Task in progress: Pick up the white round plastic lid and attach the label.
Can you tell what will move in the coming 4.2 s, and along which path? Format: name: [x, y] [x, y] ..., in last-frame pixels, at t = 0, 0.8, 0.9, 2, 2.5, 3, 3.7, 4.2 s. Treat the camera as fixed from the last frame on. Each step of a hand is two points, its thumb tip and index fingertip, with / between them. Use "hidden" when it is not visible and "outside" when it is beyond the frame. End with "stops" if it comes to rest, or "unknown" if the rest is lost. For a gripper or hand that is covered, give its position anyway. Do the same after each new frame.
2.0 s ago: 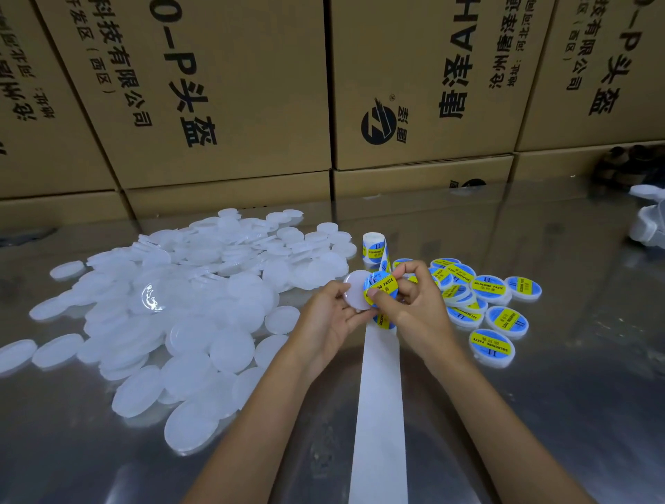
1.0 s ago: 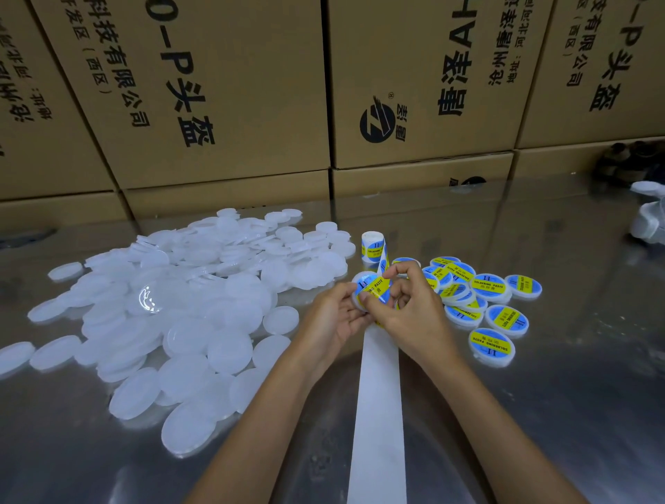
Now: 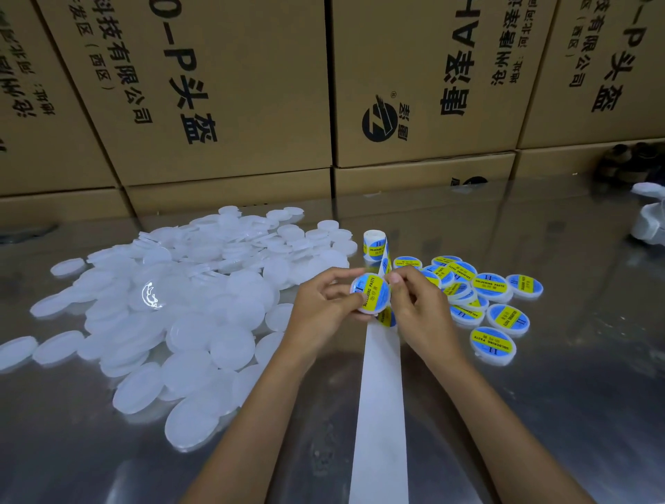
white round plastic lid: [370, 293] [370, 301] [368, 301] [355, 309] [389, 284] [442, 278] [428, 278] [428, 278]
white round plastic lid: [279, 317] [279, 317] [279, 317] [279, 317] [279, 317] [279, 317] [314, 306] [339, 299]
label roll with backing strip: [381, 364] [381, 364] [381, 364] [381, 364] [381, 364] [381, 364] [379, 364] [365, 366]
round blue and yellow label: [370, 293] [370, 300] [368, 301] [355, 308] [389, 284] [442, 277] [428, 277] [428, 277]
round blue and yellow label: [386, 317] [386, 317] [386, 317] [386, 317] [386, 317] [386, 317] [383, 313] [363, 324]
left hand: [364, 297]/[367, 275] [373, 299]/[363, 283] [370, 296]/[364, 282] [359, 287]/[345, 294] [337, 282]/[352, 279] [325, 297]/[338, 289] [315, 290]/[311, 293] [336, 291]/[332, 294]
right hand: [391, 276]/[386, 288] [384, 286]/[380, 296] [385, 286]/[376, 292] [370, 294]/[356, 291] [403, 280]/[400, 272] [456, 293]/[461, 283] [375, 313]/[369, 296] [367, 318]/[359, 310]

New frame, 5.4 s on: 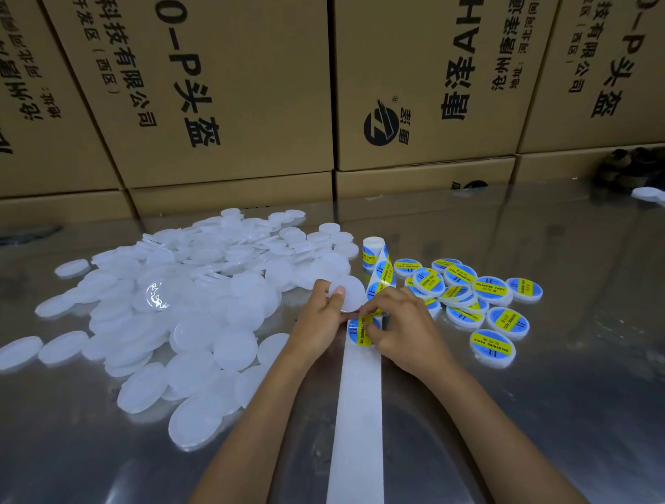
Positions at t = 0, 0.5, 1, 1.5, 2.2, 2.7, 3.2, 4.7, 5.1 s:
white round plastic lid: [347, 293] [347, 293] [368, 294] [373, 296] [368, 289] [365, 292] [365, 293] [370, 306] [358, 300]
label roll with backing strip: [362, 368] [357, 366] [375, 367] stops
round blue and yellow label: [362, 331] [377, 294] [378, 293] [379, 295] [367, 289] [365, 292] [366, 292] [370, 305] [358, 299]
left hand: [339, 285]/[337, 291] [342, 290]/[345, 290] [356, 290]/[369, 293] [359, 293]/[374, 296] [360, 289]/[371, 286] [366, 295]/[358, 276] [357, 280]/[351, 283] [371, 297]/[362, 290] [350, 277]/[345, 288]
right hand: [370, 323]/[359, 314] [374, 305]/[377, 286] [367, 298]/[378, 283] [367, 300]/[379, 288] [371, 287]/[379, 294] [384, 280]/[372, 284] [366, 288]/[368, 281] [389, 286]/[382, 295] [349, 303]/[366, 288]

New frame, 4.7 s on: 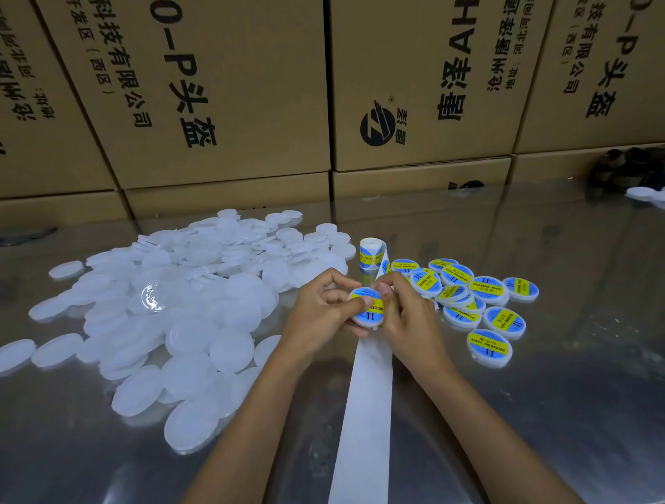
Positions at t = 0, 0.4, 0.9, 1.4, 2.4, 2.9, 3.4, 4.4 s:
white round plastic lid: [367, 307] [355, 301] [418, 273] [437, 278] stops
white round plastic lid: [306, 275] [306, 275] [306, 275] [306, 275] [312, 262] [344, 278] [351, 284] [362, 292]
round blue and yellow label: [367, 306] [355, 300] [418, 272] [437, 277] stops
round blue and yellow label: hidden hidden [381, 315] [381, 315] [377, 319] [368, 329] [369, 327] [382, 291]
left hand: [368, 298]/[359, 291] [347, 277]/[342, 289] [352, 296]/[356, 276] [328, 293]/[340, 282] [318, 264]/[306, 260] [340, 273]/[346, 272] [348, 281]/[358, 275] [353, 294]/[365, 278]
right hand: [386, 287]/[379, 296] [346, 304]/[363, 289] [425, 280]/[427, 262] [430, 295]/[431, 271] [379, 314]/[382, 284] [361, 325]/[367, 311] [367, 326]/[365, 308] [376, 292]/[389, 278]

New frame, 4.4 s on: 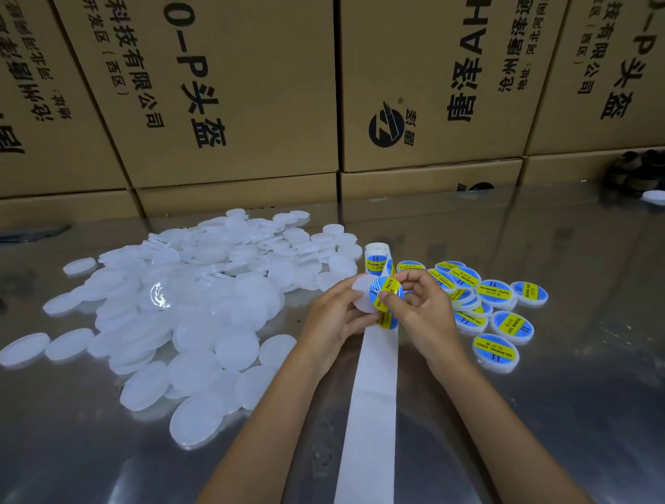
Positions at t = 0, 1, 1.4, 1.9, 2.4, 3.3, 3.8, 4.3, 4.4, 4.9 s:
white round plastic lid: [367, 293] [375, 295] [382, 292] [384, 295] [380, 300] [378, 299] [368, 297] [379, 298] [378, 300] [366, 300]
round blue and yellow label: [387, 293] [381, 294] [384, 291] [384, 295] [380, 300] [378, 299] [368, 296] [379, 297] [378, 299] [366, 299]
left hand: [358, 295]/[370, 279] [360, 290]/[378, 279] [365, 289]/[379, 278] [367, 287]/[385, 279] [373, 302]/[382, 278] [383, 305]/[372, 273] [365, 287]/[358, 286] [377, 300]/[378, 281] [379, 304]/[379, 279] [353, 288]/[360, 281]
right hand: [381, 293]/[394, 279] [374, 297]/[385, 279] [364, 294]/[394, 293] [385, 285]/[406, 317] [395, 283]/[392, 307] [393, 286]/[392, 318] [362, 294]/[390, 324] [393, 284]/[392, 314] [392, 285]/[390, 318] [372, 296]/[395, 325]

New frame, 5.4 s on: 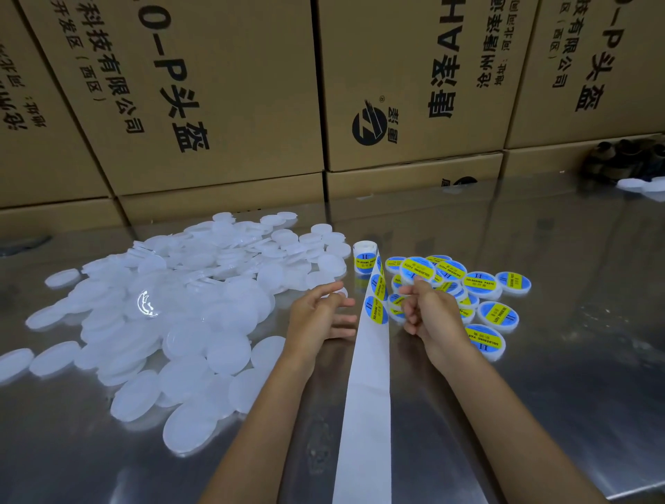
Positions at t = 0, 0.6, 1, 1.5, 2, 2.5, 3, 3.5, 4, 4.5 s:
white round plastic lid: [418, 270] [444, 271] stops
white round plastic lid: [320, 280] [320, 280] [320, 280] [335, 289] [328, 287] [337, 284] [341, 292] [340, 293] [339, 295] [335, 286]
label roll with backing strip: [370, 370] [370, 370] [370, 370] [370, 370] [367, 368] [339, 371] [343, 371] [359, 371] [363, 369] [372, 371]
round blue and yellow label: [418, 269] [444, 270] stops
round blue and yellow label: [376, 310] [376, 310] [376, 310] [376, 310] [372, 312] [356, 330] [357, 332] [364, 327] [369, 311] [383, 290]
left hand: [340, 293]/[344, 284] [340, 298]/[345, 288] [305, 295]/[311, 283] [349, 294]/[333, 277] [322, 272]/[336, 269] [337, 276]/[345, 274] [342, 284]/[346, 281] [337, 283]/[343, 279] [338, 287]/[340, 280] [328, 283]/[335, 265]
right hand: [415, 279]/[398, 292] [428, 283]/[412, 283] [401, 288]/[388, 296] [399, 292]/[386, 299] [373, 306]/[375, 303] [362, 318]/[365, 317] [360, 325]/[361, 313] [365, 320]/[364, 312] [371, 308]/[371, 304] [375, 290]/[384, 283]

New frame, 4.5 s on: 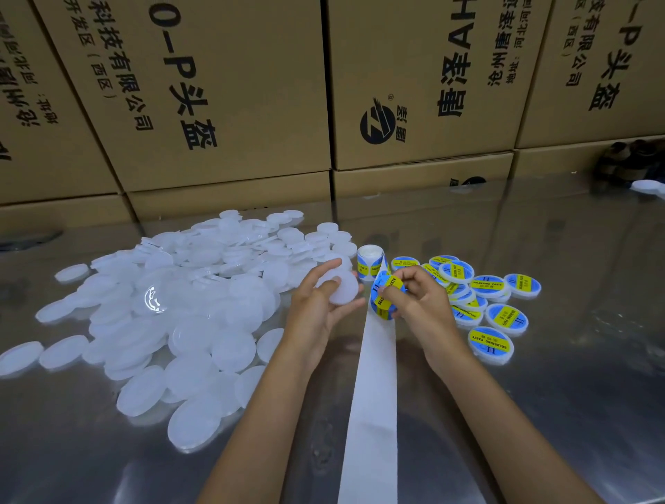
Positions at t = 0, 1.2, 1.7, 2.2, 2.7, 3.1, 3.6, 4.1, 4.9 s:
white round plastic lid: [341, 286] [369, 289] [371, 286] [372, 288] [375, 296] [361, 284] [375, 292] [379, 293] [373, 297]
round blue and yellow label: [390, 290] [375, 287] [371, 285] [372, 288] [375, 296] [361, 283] [375, 291] [379, 293] [373, 297]
left hand: [334, 283]/[342, 264] [357, 285]/[376, 265] [356, 282]/[374, 263] [368, 279]/[384, 258] [381, 311]/[375, 277] [360, 282]/[356, 266] [359, 277]/[372, 272] [377, 302]/[379, 268] [370, 289]/[365, 283]
right hand: [381, 290]/[390, 283] [362, 291]/[376, 272] [354, 292]/[388, 282] [379, 280]/[395, 319] [397, 272]/[402, 307] [355, 295]/[377, 309] [358, 297]/[374, 305] [394, 275]/[395, 315] [385, 281]/[389, 313]

